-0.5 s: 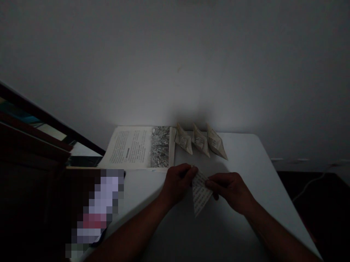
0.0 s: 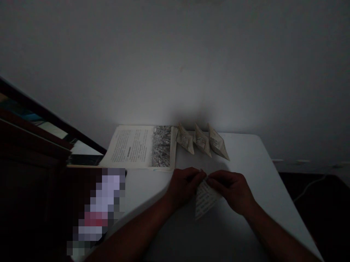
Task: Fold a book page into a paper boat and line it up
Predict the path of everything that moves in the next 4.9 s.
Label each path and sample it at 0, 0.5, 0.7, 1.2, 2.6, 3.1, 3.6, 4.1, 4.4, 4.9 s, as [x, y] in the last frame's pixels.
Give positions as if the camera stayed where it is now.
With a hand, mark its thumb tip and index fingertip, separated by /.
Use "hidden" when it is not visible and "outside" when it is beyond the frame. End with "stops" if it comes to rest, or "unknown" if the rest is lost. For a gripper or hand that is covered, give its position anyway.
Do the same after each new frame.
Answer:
folded printed book page: [206, 196] [199, 186] [204, 182] [202, 176] [212, 180] [218, 181] [221, 186] [223, 189] [224, 192] [225, 196]
left hand: [204, 175]/[203, 185] [198, 169]/[196, 179] [202, 172]/[198, 182] [197, 168]/[197, 178] [207, 182]/[210, 171] [210, 188]/[210, 175] [210, 189]/[212, 177] [211, 193]/[212, 184] [212, 195]/[211, 187] [212, 187]/[205, 189]
right hand: [208, 181]/[207, 182] [208, 180]/[205, 185] [210, 177]/[208, 180] [213, 173]/[209, 173] [211, 190]/[202, 173] [210, 182]/[203, 175] [215, 175]/[210, 180] [212, 178]/[216, 171] [216, 176]/[219, 168] [212, 181]/[216, 172]

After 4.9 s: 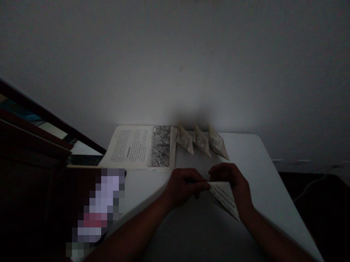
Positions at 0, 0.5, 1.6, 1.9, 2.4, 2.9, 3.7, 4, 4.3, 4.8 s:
folded printed book page: [224, 196] [223, 194] [204, 170] [204, 170] [204, 171] [204, 172] [203, 173] [203, 176] stops
left hand: [211, 187]/[205, 189] [214, 191]/[212, 188] [197, 167]/[197, 167] [197, 167]/[197, 167] [197, 167]/[197, 168] [197, 166]/[197, 169] [197, 168]/[198, 170] [201, 173]/[201, 173] [201, 173]/[201, 174] [208, 199]/[201, 160]
right hand: [212, 181]/[216, 172] [209, 180]/[212, 171] [219, 176]/[218, 160] [219, 175]/[219, 160] [219, 172]/[219, 160] [220, 171]/[220, 160] [216, 174]/[213, 172] [215, 175]/[214, 173] stops

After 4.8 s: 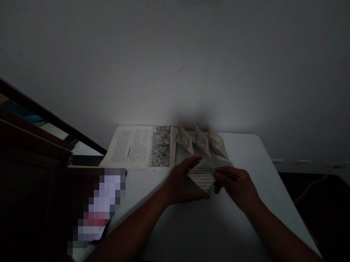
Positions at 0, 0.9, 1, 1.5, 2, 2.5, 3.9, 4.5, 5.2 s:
folded printed book page: [202, 178] [202, 176] [202, 176] [204, 175] [207, 175] [209, 174] [208, 177] [205, 182] [203, 182]
left hand: [208, 198]/[201, 160] [206, 192]/[203, 166] [207, 191]/[203, 166] [203, 182]/[201, 172] [201, 177]/[203, 172] [203, 178]/[205, 171] [204, 177]/[210, 180] [197, 175]/[204, 190] [199, 175]/[203, 191]
right hand: [215, 175]/[211, 174] [215, 176]/[211, 173] [215, 175]/[212, 172] [219, 176]/[215, 173] [220, 180]/[215, 176] [224, 179]/[219, 175] [214, 181]/[210, 178] [208, 186]/[200, 181] [210, 183]/[200, 182]

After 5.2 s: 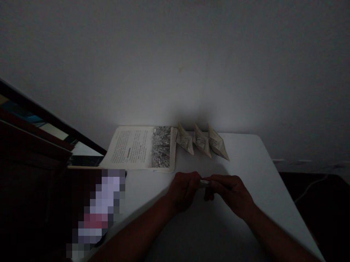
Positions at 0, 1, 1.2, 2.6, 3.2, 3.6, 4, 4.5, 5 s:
folded printed book page: [204, 183] [207, 185] [209, 193] [219, 204] [219, 202] [216, 201] [215, 201] [217, 202] [220, 202]
left hand: [200, 176]/[204, 193] [204, 180]/[204, 189] [208, 183]/[204, 195] [216, 199]/[205, 209] [218, 203]/[217, 205] [215, 196]/[210, 204] [214, 197]/[207, 203] [213, 189]/[207, 202] [213, 196]/[201, 208]
right hand: [210, 184]/[201, 183] [211, 184]/[211, 190] [210, 186]/[212, 192] [211, 190]/[224, 201] [210, 188]/[224, 198] [212, 184]/[220, 199] [211, 186]/[220, 202] [212, 185]/[222, 200] [214, 185]/[225, 197]

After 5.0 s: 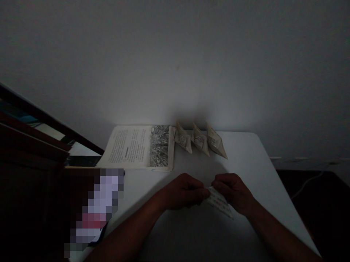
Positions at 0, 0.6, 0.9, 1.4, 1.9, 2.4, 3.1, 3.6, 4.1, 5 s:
folded printed book page: [218, 200] [219, 197] [218, 199] [216, 200] [215, 198] [203, 180] [201, 176] [200, 178] stops
left hand: [211, 194]/[200, 206] [207, 189]/[192, 202] [208, 191]/[191, 201] [209, 191]/[198, 203] [211, 192]/[200, 202] [203, 177]/[199, 189] [199, 170]/[196, 182] [199, 169]/[197, 180] [200, 170]/[197, 181] [201, 170]/[199, 182]
right hand: [212, 183]/[223, 195] [213, 181]/[223, 192] [211, 182]/[223, 193] [208, 186]/[220, 198] [208, 184]/[219, 197] [205, 183]/[208, 187] [207, 180]/[206, 183] [206, 181]/[208, 190] [205, 183]/[210, 194] [202, 183]/[209, 197]

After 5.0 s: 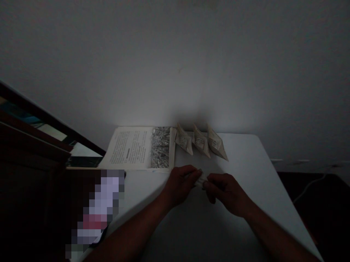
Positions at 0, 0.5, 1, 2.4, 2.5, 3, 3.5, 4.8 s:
folded printed book page: [201, 181] [202, 183] [204, 182] [202, 172] [203, 175] [205, 182] [207, 184] [203, 186]
left hand: [202, 172]/[200, 184] [204, 174]/[202, 184] [203, 174]/[195, 190] [197, 167]/[197, 175] [197, 169]/[197, 175] [200, 170]/[199, 178] [201, 169]/[197, 182] [203, 201]/[205, 179]
right hand: [203, 185]/[210, 199] [206, 182]/[208, 194] [207, 183]/[212, 196] [207, 183]/[204, 177] [206, 184]/[203, 176] [204, 187]/[203, 190] [205, 190]/[204, 191] [211, 175]/[209, 173]

